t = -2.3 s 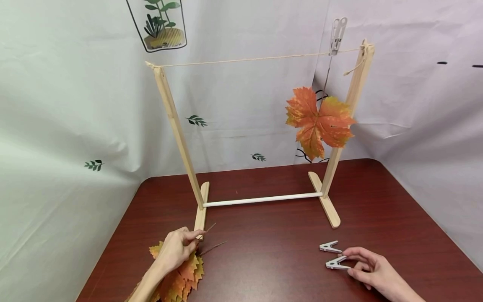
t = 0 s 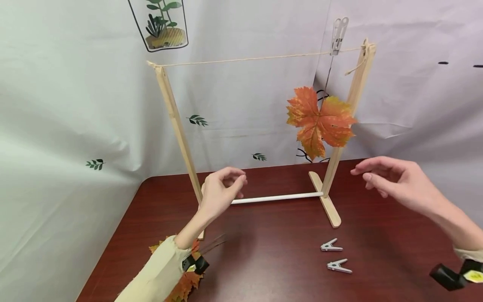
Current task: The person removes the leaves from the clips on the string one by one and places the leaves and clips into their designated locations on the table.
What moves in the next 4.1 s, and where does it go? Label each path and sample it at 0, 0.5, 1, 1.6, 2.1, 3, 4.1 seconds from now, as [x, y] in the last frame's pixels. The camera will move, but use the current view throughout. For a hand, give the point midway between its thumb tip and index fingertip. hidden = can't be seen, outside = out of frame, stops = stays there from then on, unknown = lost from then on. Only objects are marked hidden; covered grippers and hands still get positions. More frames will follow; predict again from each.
left hand: [242, 178] [256, 141] [274, 120] [291, 104] [303, 94] [320, 84] unknown
right hand: [361, 175] [368, 138] [375, 112] [374, 80] [372, 53] [366, 28] unknown

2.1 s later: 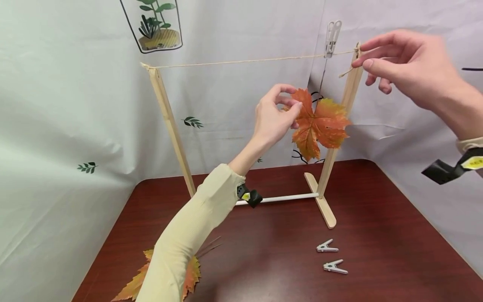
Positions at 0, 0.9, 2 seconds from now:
left hand: [297, 96] [314, 86] unknown
right hand: [365, 57] [359, 31] unknown

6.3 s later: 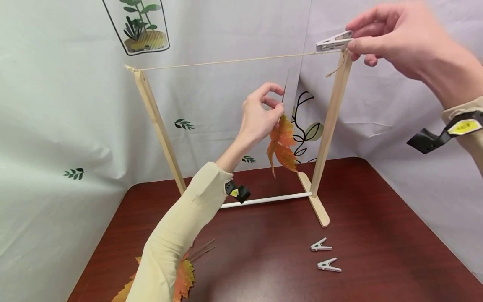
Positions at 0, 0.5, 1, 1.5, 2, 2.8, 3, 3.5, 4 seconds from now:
orange and yellow maple leaf: [282, 143] [266, 155] [252, 165] [238, 178] [227, 191] [211, 211] [208, 217] [200, 231] [189, 244]
white plastic clothespin: [334, 43] [343, 55] [343, 75] [345, 101] [342, 125] [342, 148] [340, 157] [336, 173] [337, 184]
left hand: [280, 99] [267, 109] [256, 118] [245, 133] [238, 146] [227, 168] [224, 175] [216, 189] [211, 202]
right hand: [348, 38] [360, 51] [359, 74] [358, 101] [354, 125] [353, 151] [350, 160] [345, 175] [348, 186]

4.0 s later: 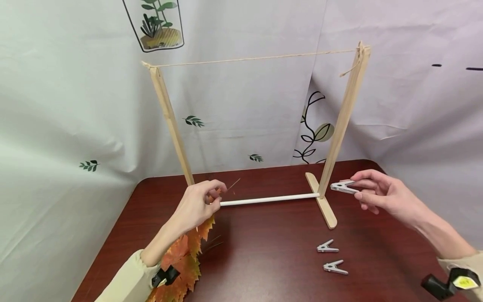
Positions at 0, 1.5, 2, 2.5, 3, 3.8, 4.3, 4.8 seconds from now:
orange and yellow maple leaf: [195, 238] [179, 257] [173, 262] [172, 265] [170, 268] stops
white plastic clothespin: [345, 187] [349, 213] [348, 217] [347, 225] [347, 229] [346, 230] [345, 232] [344, 234]
left hand: [218, 198] [198, 217] [194, 223] [191, 228] [192, 230] [194, 232] stops
right hand: [356, 190] [358, 218] [357, 223] [356, 229] [357, 234] [356, 236] [354, 237] [353, 239]

